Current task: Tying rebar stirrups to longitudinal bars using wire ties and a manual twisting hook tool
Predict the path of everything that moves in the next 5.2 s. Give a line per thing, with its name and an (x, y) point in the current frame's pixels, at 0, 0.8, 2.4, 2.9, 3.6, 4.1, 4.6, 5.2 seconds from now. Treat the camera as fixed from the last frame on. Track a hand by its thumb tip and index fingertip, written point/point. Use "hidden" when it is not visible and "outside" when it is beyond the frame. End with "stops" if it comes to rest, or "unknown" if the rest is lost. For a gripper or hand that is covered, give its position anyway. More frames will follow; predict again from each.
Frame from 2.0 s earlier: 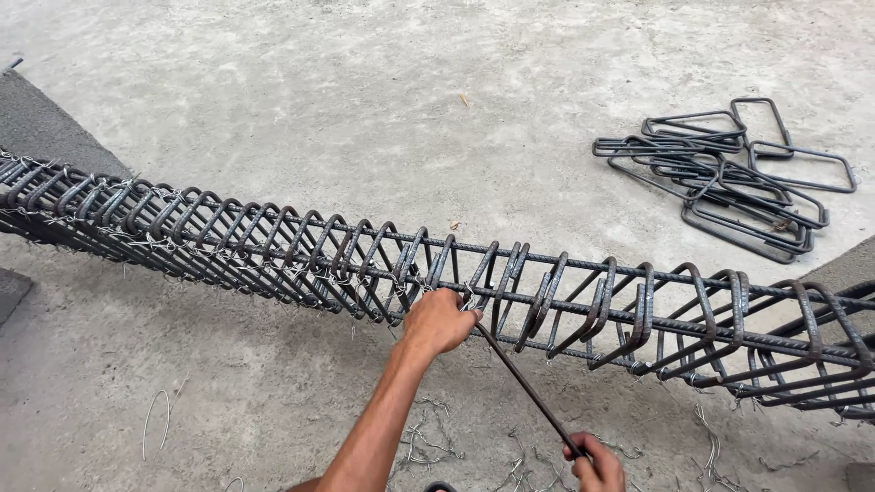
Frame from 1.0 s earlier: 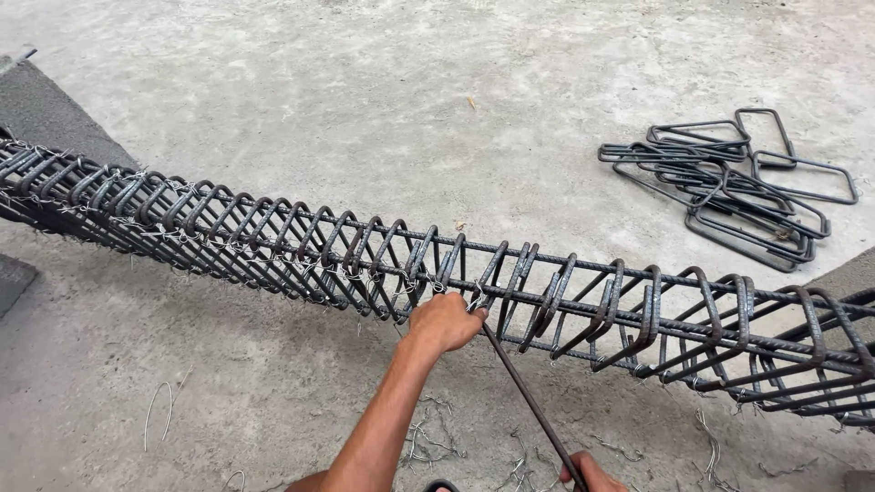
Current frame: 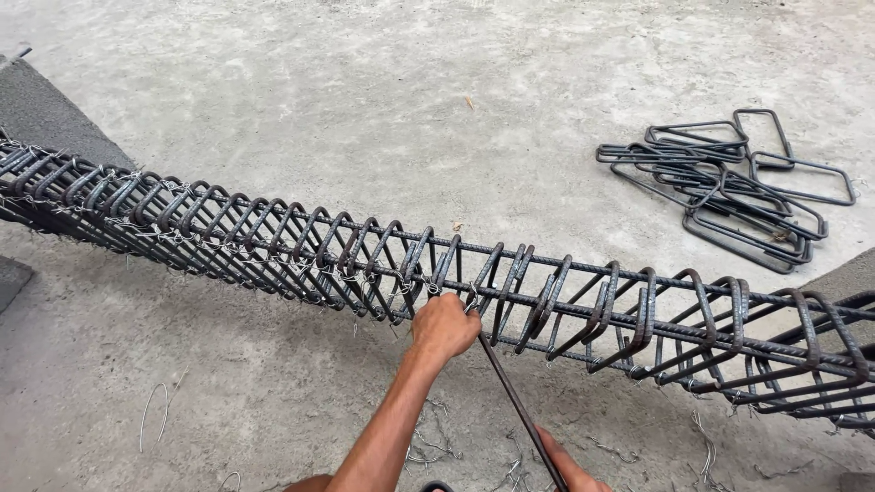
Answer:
steel twisting hook tool: (522, 413) (514, 414) hidden hidden (532, 336) (521, 281) (514, 284) (511, 287)
left hand: (470, 314)/(457, 328) (467, 313)/(461, 322) (483, 302)/(480, 288) (487, 307)/(478, 292) (479, 284)/(468, 289) stops
right hand: (561, 479)/(529, 427) (535, 473)/(519, 432) unknown

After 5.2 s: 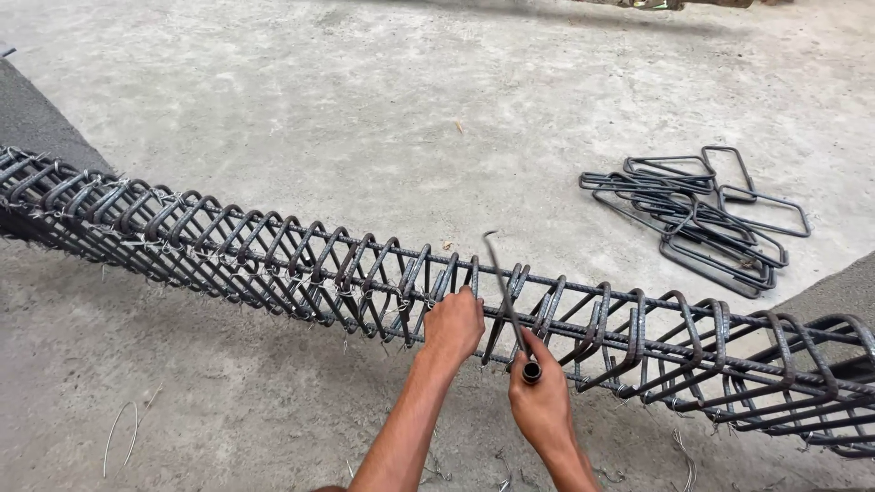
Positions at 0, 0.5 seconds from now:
left hand: (478, 302)/(468, 309) (431, 273)/(423, 270)

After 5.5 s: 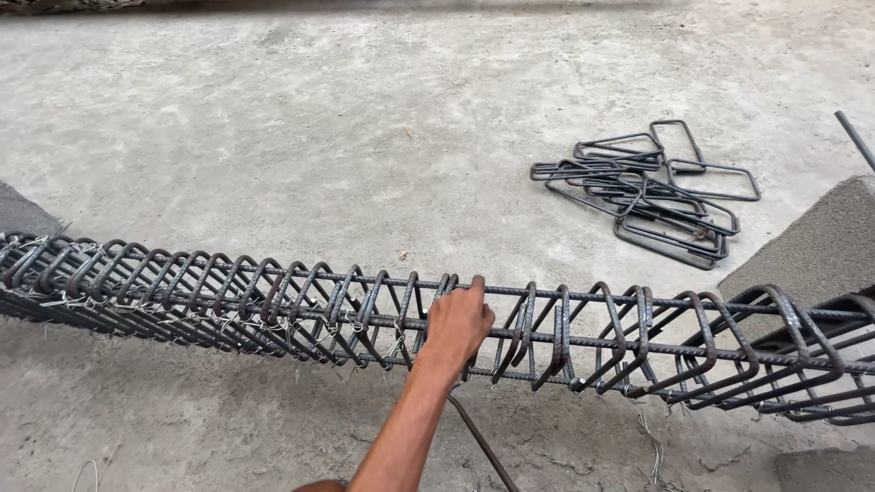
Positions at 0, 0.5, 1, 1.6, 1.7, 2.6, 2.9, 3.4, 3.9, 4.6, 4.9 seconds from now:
steel twisting hook tool: hidden hidden (599, 472) (589, 481) (595, 483) (618, 487) (619, 478) (632, 440) (615, 426) (611, 425) (619, 461)
left hand: (482, 310)/(476, 286) (489, 307)/(484, 284) (523, 311)/(501, 315) (522, 319)/(509, 326) (522, 318)/(512, 325) (615, 324)/(587, 280) (604, 332)/(594, 287) (604, 335)/(595, 288) (600, 338)/(596, 292) (604, 356)/(605, 313) (614, 353)/(608, 322)

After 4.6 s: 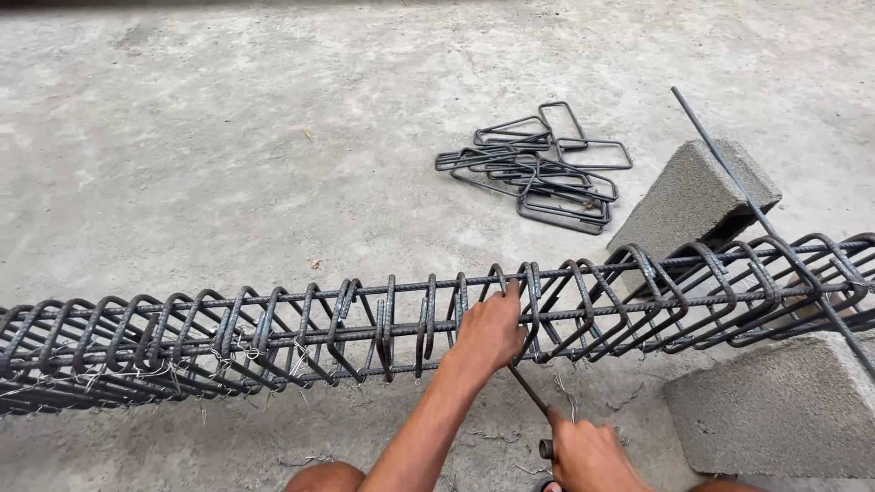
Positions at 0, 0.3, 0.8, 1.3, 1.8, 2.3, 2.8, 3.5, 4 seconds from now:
steel twisting hook tool: (530, 391) (540, 423) (548, 453) (527, 398) (529, 397) (530, 457) (525, 462) (547, 476) (543, 475)
left hand: (513, 330)/(509, 290) (521, 326)/(513, 298) (482, 337)/(502, 296) (488, 334)/(501, 306) (496, 334)/(503, 298) (514, 345)/(504, 291) (518, 338)/(512, 282) (467, 283)/(449, 291) (337, 464)/(337, 460)
right hand: (567, 451)/(560, 418) (567, 480)/(578, 474) outside/(591, 487) (558, 455)/(552, 430) (564, 442)/(560, 439) outside (561, 486)/outside outside outside/(580, 491)

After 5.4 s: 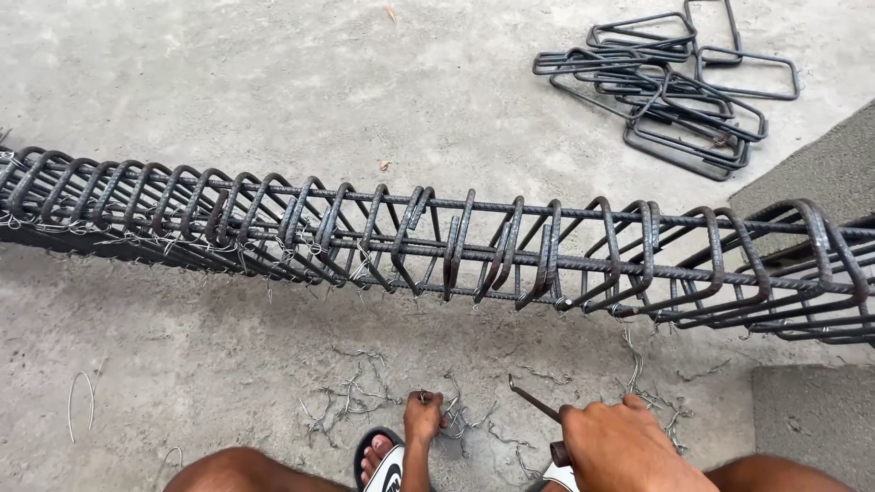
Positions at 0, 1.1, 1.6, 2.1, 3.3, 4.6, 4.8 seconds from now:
steel twisting hook tool: (541, 407) (520, 403) (488, 413) hidden hidden (462, 417) (462, 417)
silver wire tie: (425, 399) (449, 386) (529, 349) (518, 337) (520, 326) (505, 337) (503, 342)
left hand: (440, 395)/(434, 398) (447, 372)/(453, 371) (521, 359)/(530, 378) (526, 355)/(535, 355) (497, 282)/(521, 307) (503, 301)/(487, 328) (503, 310)/(494, 330)
right hand: (555, 486)/(576, 450) (560, 430)/(555, 433) (498, 423)/(509, 408) unknown

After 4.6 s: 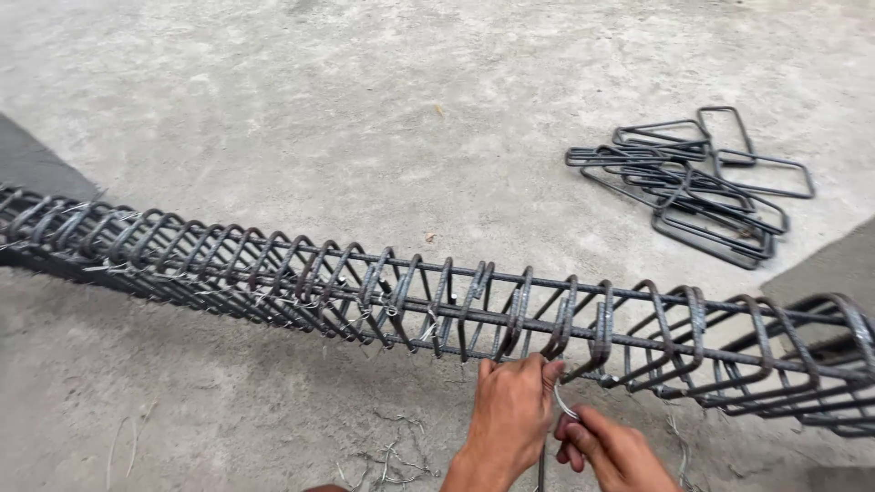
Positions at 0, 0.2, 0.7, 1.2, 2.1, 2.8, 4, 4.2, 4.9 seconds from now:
silver wire tie: (563, 403) (561, 408) (568, 414) (584, 414) (524, 381) (483, 351) (477, 339) (478, 340) (469, 345)
left hand: (567, 366)/(548, 392) (566, 374)/(554, 394) (577, 393)/(560, 408) (591, 401)/(584, 420) (471, 311)/(453, 344) (449, 284)/(457, 285) (451, 316)/(453, 314) (458, 322)/(455, 318) (462, 321)/(451, 318)
right hand: (574, 429)/(563, 441) (570, 431)/(559, 447) (567, 436)/(558, 444) (588, 448)/(580, 455) (540, 408)/(528, 419) (494, 346)/(488, 354) (485, 347)/(472, 357) (485, 348)/(475, 362) (478, 349)/(491, 376)

